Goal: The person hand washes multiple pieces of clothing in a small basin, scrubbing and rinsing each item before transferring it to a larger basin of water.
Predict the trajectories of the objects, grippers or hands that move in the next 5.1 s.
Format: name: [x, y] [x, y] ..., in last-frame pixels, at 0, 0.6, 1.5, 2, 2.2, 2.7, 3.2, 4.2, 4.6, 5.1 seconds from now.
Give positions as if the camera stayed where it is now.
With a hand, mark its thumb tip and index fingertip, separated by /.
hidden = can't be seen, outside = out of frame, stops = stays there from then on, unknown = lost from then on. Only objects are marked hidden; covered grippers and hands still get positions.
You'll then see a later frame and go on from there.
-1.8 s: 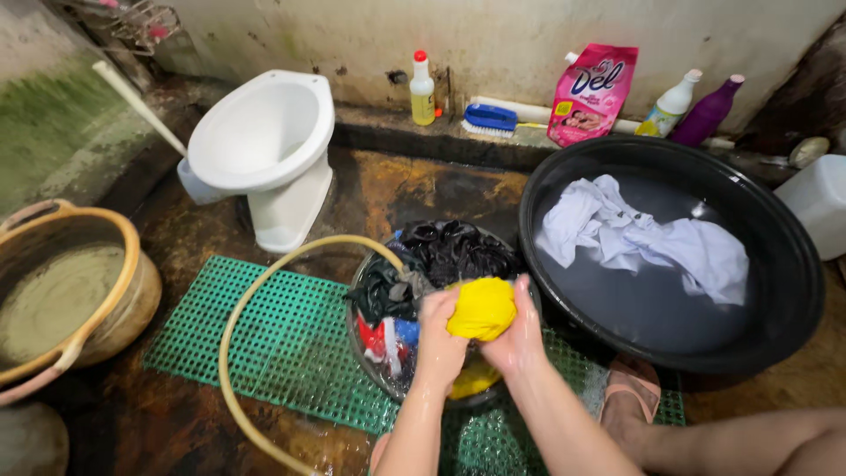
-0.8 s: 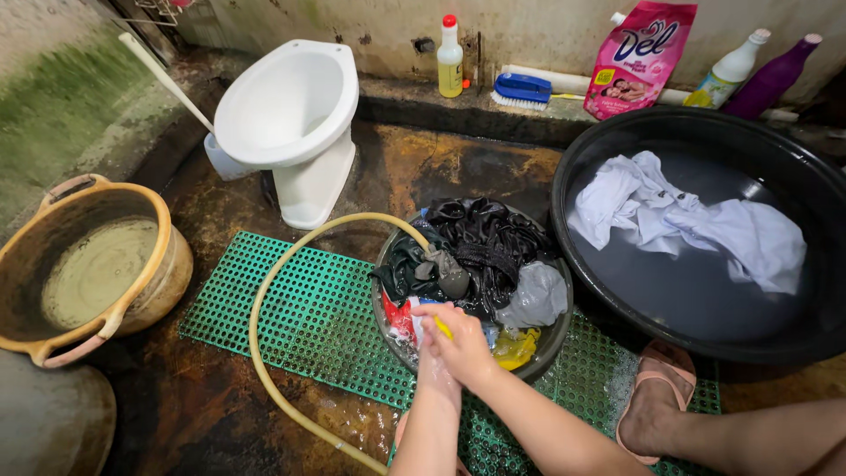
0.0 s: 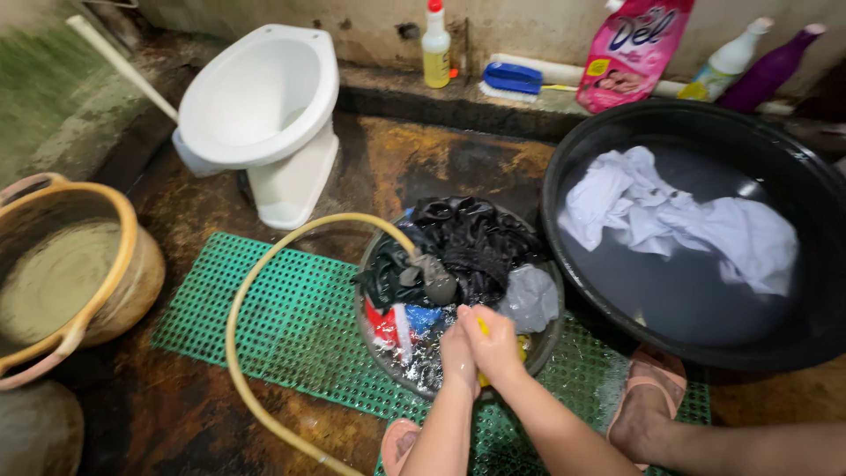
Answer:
plain yellow cloth: [481, 325] [689, 293] stops
red garment with white trim: [387, 328] [441, 357] [443, 331] [453, 314] [455, 334] [446, 334] [458, 345] [450, 347] [448, 347] [419, 329]
left hand: [464, 315]/[476, 317] [468, 354]/[462, 352] [426, 334]/[427, 329] [353, 301]/[369, 297] [389, 320]/[414, 314] [432, 334]/[423, 332] [441, 320]/[436, 310] [434, 320]/[457, 331] [425, 329]/[434, 334] [428, 318]/[448, 325]
right hand: [464, 306]/[470, 322] [531, 293]/[529, 285] [484, 325]/[484, 313] [543, 273]/[539, 278] [525, 306]/[525, 299] [503, 347]/[492, 328] [500, 348]/[488, 331] [470, 301]/[478, 305] [476, 337]/[477, 327] [427, 334]/[432, 335]

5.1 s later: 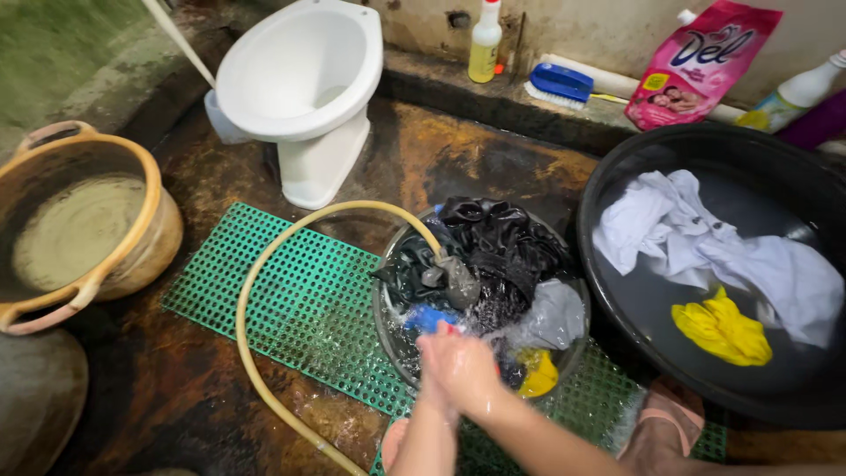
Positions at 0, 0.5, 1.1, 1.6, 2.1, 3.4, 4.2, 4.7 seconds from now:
red garment with white trim: [449, 331] [476, 354] [502, 347] [487, 354] [505, 360] [496, 341] [527, 332] [486, 331]
left hand: [452, 317]/[471, 328] [437, 327]/[478, 332] [461, 325]/[476, 328] [485, 332]/[493, 352] [466, 304]/[492, 312] [466, 325]/[477, 328] [487, 294]/[505, 290] [471, 309]/[494, 309]
right hand: [450, 334]/[455, 336] [471, 359]/[474, 344] [535, 298]/[498, 309] [473, 395]/[482, 372] [524, 315]/[494, 322] [511, 305]/[523, 301] [563, 287]/[538, 283] [457, 320]/[457, 307]

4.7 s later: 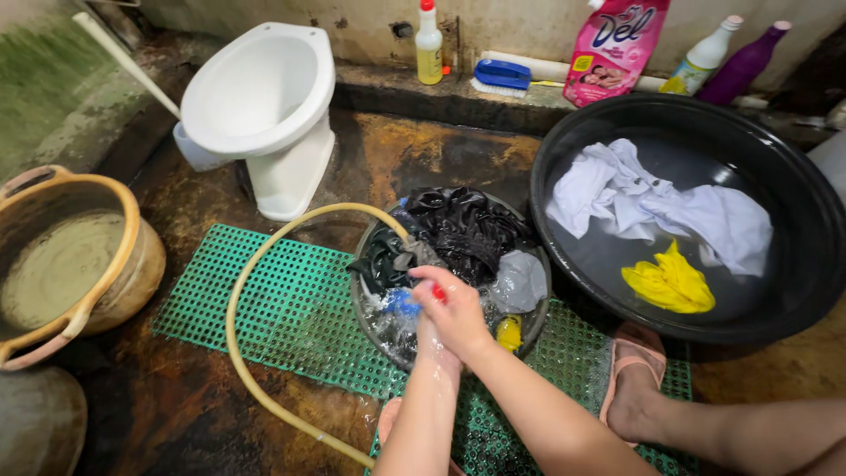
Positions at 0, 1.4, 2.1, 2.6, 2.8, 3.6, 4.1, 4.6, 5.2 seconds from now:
red garment with white trim: [438, 294] [638, 238] stops
yellow and navy printed garment: [509, 333] [394, 315] [416, 310] [448, 313] [458, 326] [455, 304] [462, 320] [429, 291] [416, 296]
left hand: [434, 288]/[454, 284] [415, 305]/[427, 301] [418, 306]/[436, 299] [431, 320]/[418, 316] [471, 345]/[446, 319] [312, 300]/[312, 291] [454, 345]/[448, 348] [367, 255]/[376, 261] [312, 278]/[319, 253]
right hand: [416, 292]/[415, 282] [420, 313]/[418, 309] [413, 343]/[413, 320] [493, 293]/[495, 282] [481, 341]/[473, 327] [585, 233]/[578, 222] [473, 349]/[466, 338] [504, 333]/[503, 306] [588, 242]/[579, 200]

